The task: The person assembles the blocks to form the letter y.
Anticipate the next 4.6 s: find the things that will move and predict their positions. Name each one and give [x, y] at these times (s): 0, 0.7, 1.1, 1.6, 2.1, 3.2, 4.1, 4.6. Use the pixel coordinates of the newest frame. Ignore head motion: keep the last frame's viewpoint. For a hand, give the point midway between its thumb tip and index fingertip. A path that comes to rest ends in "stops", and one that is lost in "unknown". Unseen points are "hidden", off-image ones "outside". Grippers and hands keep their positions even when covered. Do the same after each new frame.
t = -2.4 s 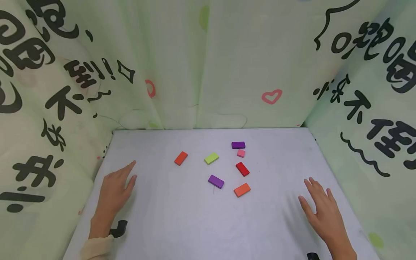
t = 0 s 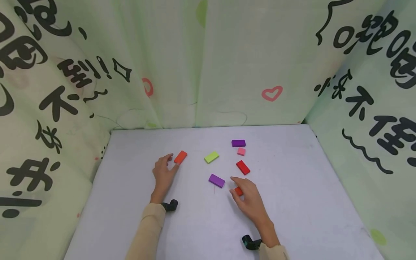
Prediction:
purple rectangular block: [216, 181] [217, 180] [216, 181] [214, 180] [208, 178] [199, 174] [196, 173] [194, 172]
left hand: [182, 159] [186, 157] [187, 158] [186, 158] [189, 158] [191, 157] stops
right hand: [236, 184] [222, 180] [221, 180] [218, 179] [213, 176] [204, 172] [201, 171] [199, 170]

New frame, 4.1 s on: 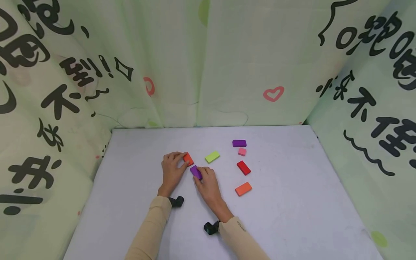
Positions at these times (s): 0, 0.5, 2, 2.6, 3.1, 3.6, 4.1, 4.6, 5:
orange rectangular block: [188, 159] [188, 159] [188, 159] [188, 158] [187, 157] [187, 154] [187, 150] stops
purple rectangular block: [196, 173] [194, 172] [194, 170] [194, 170] [193, 168] [193, 166] [193, 161] stops
small pink square block: [242, 152] [242, 152] [242, 152] [242, 152] [243, 152] [242, 152] [243, 151] [240, 153] [231, 157]
left hand: [194, 157] [195, 157] [195, 158] [195, 157] [194, 155] [194, 153] [194, 149] stops
right hand: [201, 171] [199, 170] [209, 162] [235, 153] [247, 151] [248, 151] [248, 151] [246, 152] [237, 157]

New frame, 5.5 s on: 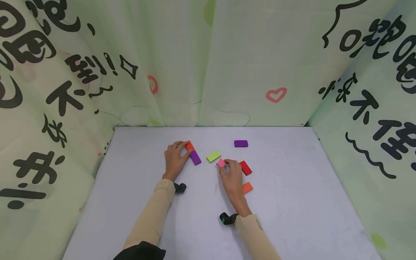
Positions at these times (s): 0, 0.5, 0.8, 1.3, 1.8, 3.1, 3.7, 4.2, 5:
small pink square block: [221, 163] [210, 167] [205, 168] [202, 166] stops
right hand: [227, 163] [216, 167] [211, 167] [208, 166] [208, 166] [218, 156] [216, 157] stops

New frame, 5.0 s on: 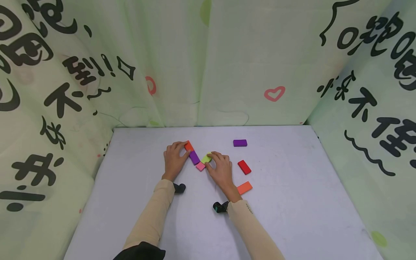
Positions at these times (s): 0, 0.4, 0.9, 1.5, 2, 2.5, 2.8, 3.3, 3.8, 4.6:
dark purple rectangular block: [240, 143] [240, 143] [240, 143] [240, 143] [240, 143] [240, 143] [240, 143] [239, 143] [229, 144] [222, 146]
right hand: [212, 159] [212, 158] [212, 160] [212, 161] [217, 157] [232, 146] [238, 144] [240, 143] [232, 144] [224, 147]

